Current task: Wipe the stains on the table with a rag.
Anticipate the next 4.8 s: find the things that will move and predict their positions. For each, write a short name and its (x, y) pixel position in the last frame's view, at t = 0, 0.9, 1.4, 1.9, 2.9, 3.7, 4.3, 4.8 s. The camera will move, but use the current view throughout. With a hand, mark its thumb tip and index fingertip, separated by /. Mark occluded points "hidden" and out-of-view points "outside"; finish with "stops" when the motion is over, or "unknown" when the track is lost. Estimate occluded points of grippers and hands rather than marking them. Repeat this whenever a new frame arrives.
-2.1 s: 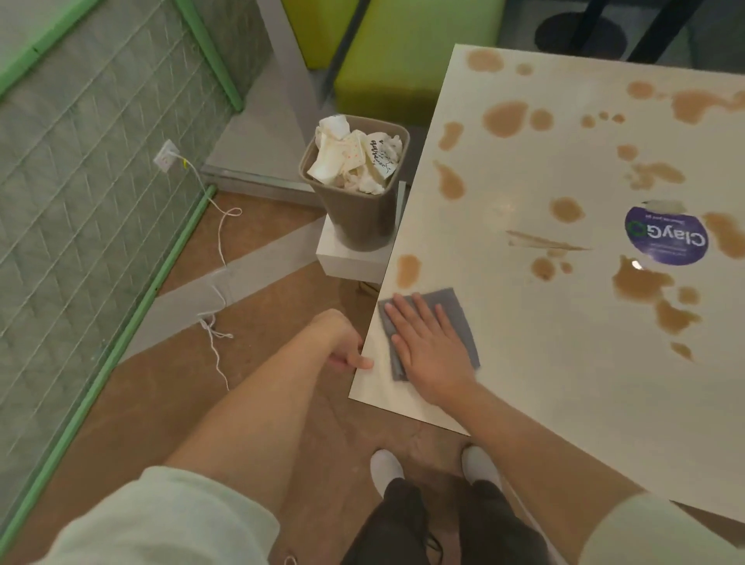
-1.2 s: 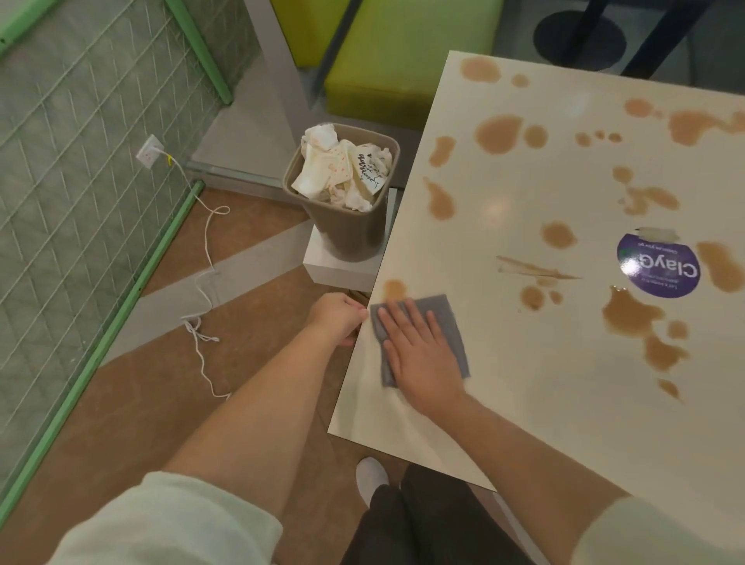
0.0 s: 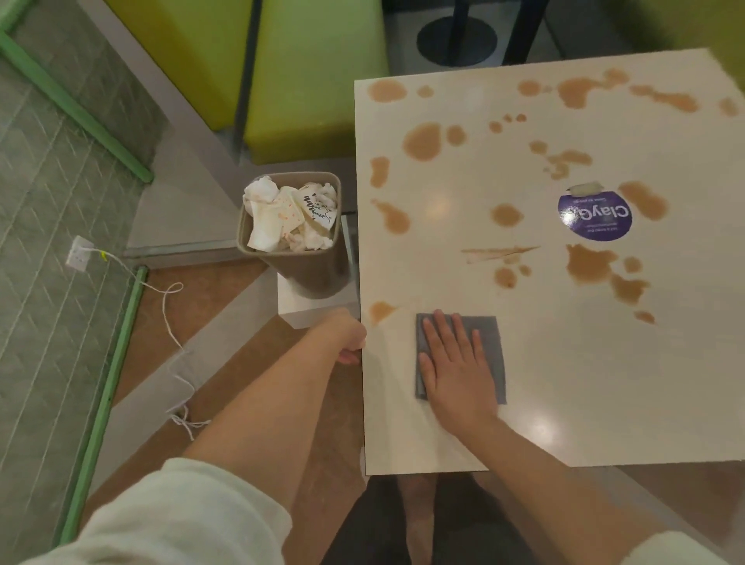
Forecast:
gray rag: (460, 358) hidden hidden (407, 333) (484, 337) (496, 288) (526, 275) (512, 260)
left hand: (354, 341)/(350, 343) (359, 339)/(359, 339) (359, 340)/(361, 332) (359, 341)/(362, 344) (399, 291)/(384, 266) (442, 281)/(412, 238) (441, 279)/(412, 238) (442, 274)/(417, 238)

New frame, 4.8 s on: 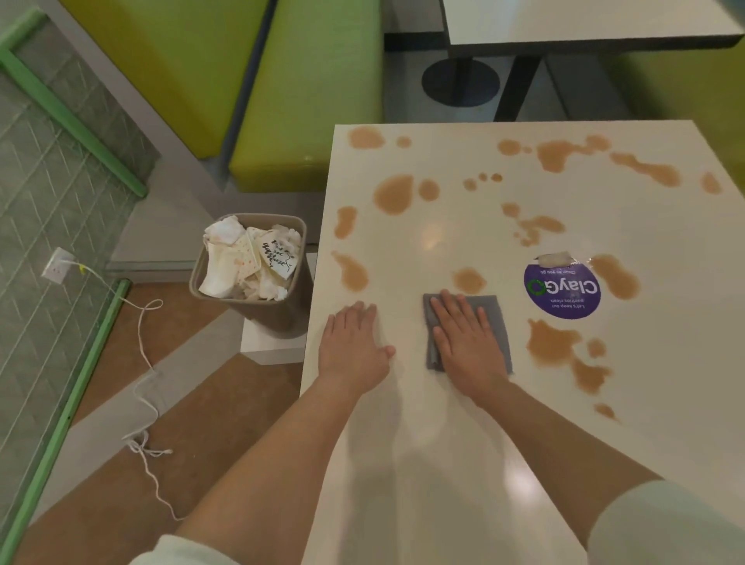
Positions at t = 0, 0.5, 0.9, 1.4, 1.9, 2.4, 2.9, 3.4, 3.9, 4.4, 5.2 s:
gray rag: (466, 332) (410, 314) (371, 296) (382, 279) (387, 274) (380, 263) (403, 276) (394, 265) (375, 247) (374, 238) (414, 219)
left hand: (390, 340)/(369, 297) (317, 296)/(319, 277) (317, 300)/(312, 281) (313, 299)/(312, 282) (316, 299)/(313, 284) (318, 303)/(312, 284) (317, 303)/(313, 279) (319, 244)/(323, 237) (316, 246)/(321, 234) (314, 249)/(318, 235) (337, 193)/(326, 195)
right hand: (440, 328)/(437, 298) (381, 309)/(382, 281) (342, 291)/(344, 268) (355, 273)/(362, 249) (363, 266)/(369, 243) (356, 254)/(360, 231) (379, 265)/(387, 244) (370, 255)/(374, 235) (350, 237)/(357, 217) (350, 229)/(355, 211) (393, 207)/(398, 191)

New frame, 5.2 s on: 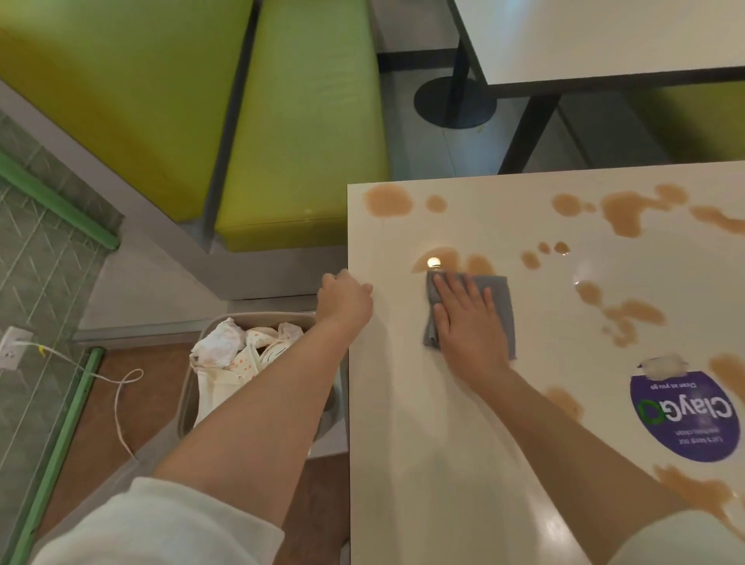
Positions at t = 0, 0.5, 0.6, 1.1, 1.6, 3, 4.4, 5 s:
gray rag: (469, 315) (473, 290) (447, 302) (429, 293) (453, 272) (462, 218) (420, 211) (391, 230)
left hand: (363, 282)/(347, 281) (361, 282)/(346, 272) (360, 283)/(346, 272) (362, 280)/(347, 273) (360, 281)/(347, 273) (353, 230)/(348, 246) (341, 226)/(348, 244) (335, 235)/(342, 249)
right hand: (442, 303)/(441, 275) (446, 279)/(446, 253) (419, 294)/(419, 264) (399, 288)/(399, 257) (426, 267)/(421, 240) (441, 211)/(439, 187) (395, 210)/(384, 188) (360, 231)/(351, 208)

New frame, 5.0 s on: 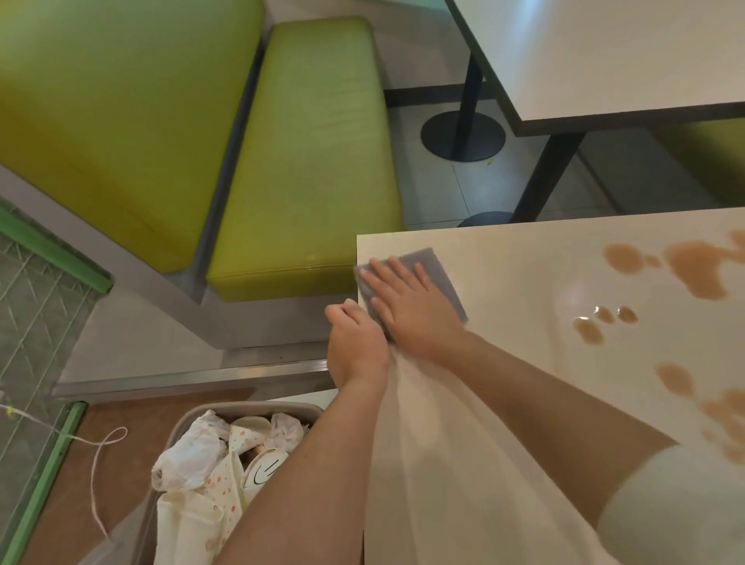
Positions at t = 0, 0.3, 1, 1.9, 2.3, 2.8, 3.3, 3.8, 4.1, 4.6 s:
gray rag: (411, 294) (474, 293) (556, 420) outside outside outside outside outside outside outside
left hand: (342, 301)/(352, 316) (357, 295)/(358, 308) (403, 365)/(355, 332) outside/(484, 505) outside/(482, 509) outside/(482, 511) outside outside outside outside
right hand: (374, 296)/(362, 266) (440, 283)/(438, 253) (514, 414)/(497, 362) outside/(642, 508) outside/(630, 563) outside outside outside outside outside

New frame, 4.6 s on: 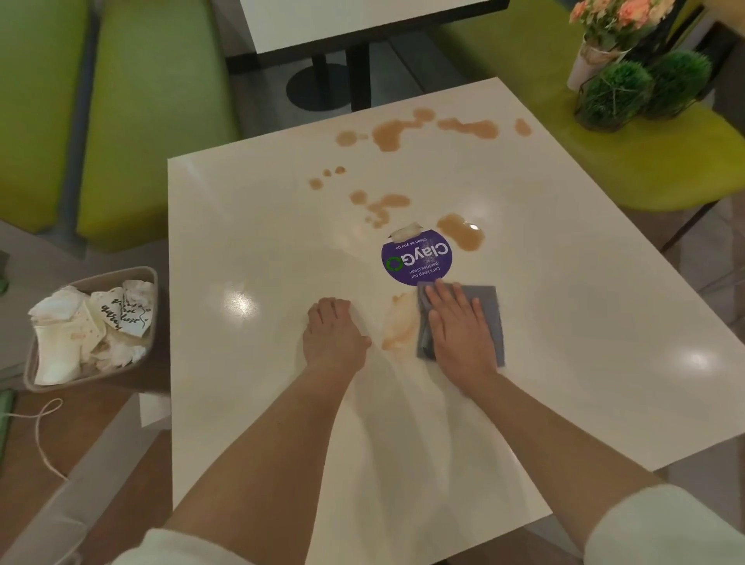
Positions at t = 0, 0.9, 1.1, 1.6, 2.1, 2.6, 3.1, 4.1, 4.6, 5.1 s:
gray rag: (460, 324) (442, 338) (416, 348) (419, 357) (438, 341) (474, 312) (514, 280) (472, 248) (464, 249) (451, 267)
left hand: (366, 331)/(339, 297) (356, 332)/(340, 294) (354, 331)/(340, 294) (349, 332)/(340, 297) (354, 294)/(343, 275) (397, 276)/(382, 243) (388, 276)/(379, 247) (393, 277)/(380, 244) (394, 276)/(379, 241) (369, 266)/(374, 236)
right hand: (439, 310)/(430, 284) (412, 342)/(406, 309) (383, 350)/(384, 318) (385, 361)/(387, 330) (408, 342)/(400, 313) (443, 310)/(437, 284) (490, 275)/(487, 250) (450, 251)/(430, 235) (441, 248)/(426, 229) (422, 265)/(414, 241)

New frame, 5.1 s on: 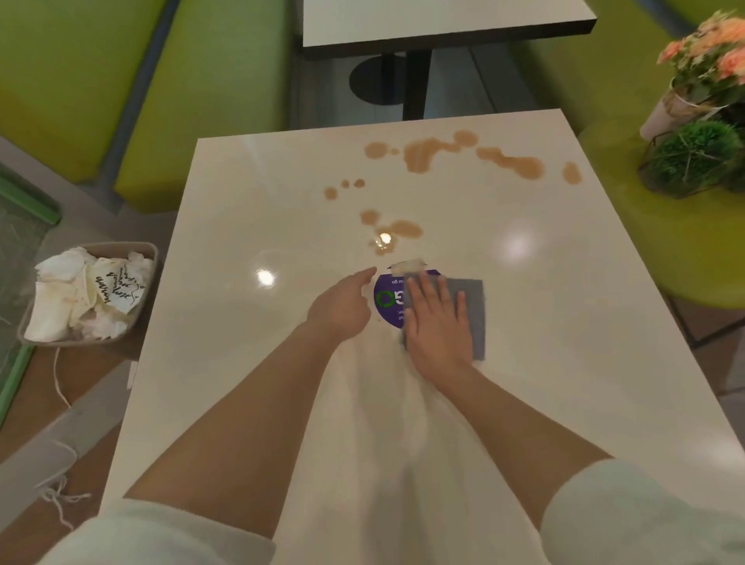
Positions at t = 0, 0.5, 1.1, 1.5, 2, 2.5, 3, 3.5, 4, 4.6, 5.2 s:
gray rag: (445, 318) (378, 357) (432, 361) (474, 303) (479, 255) (461, 217) (448, 211) (396, 219) (393, 229) (394, 201) (355, 215)
left hand: (357, 297)/(371, 265) (312, 302)/(313, 308) (366, 300)/(374, 284) (406, 265)/(392, 244) (406, 266)/(343, 237) (408, 270)/(337, 236) (409, 268)/(337, 234) (366, 256)/(340, 233) (327, 225)/(308, 212) (321, 225)/(305, 213) (312, 228)/(297, 210)
right hand: (413, 310)/(413, 279) (343, 356)/(344, 320) (399, 362)/(395, 325) (441, 301)/(439, 272) (449, 258)/(438, 232) (436, 217)/(424, 197) (424, 209)/(418, 188) (369, 222)/(361, 200) (362, 238)/(357, 213) (367, 198)/(369, 176) (329, 220)/(320, 199)

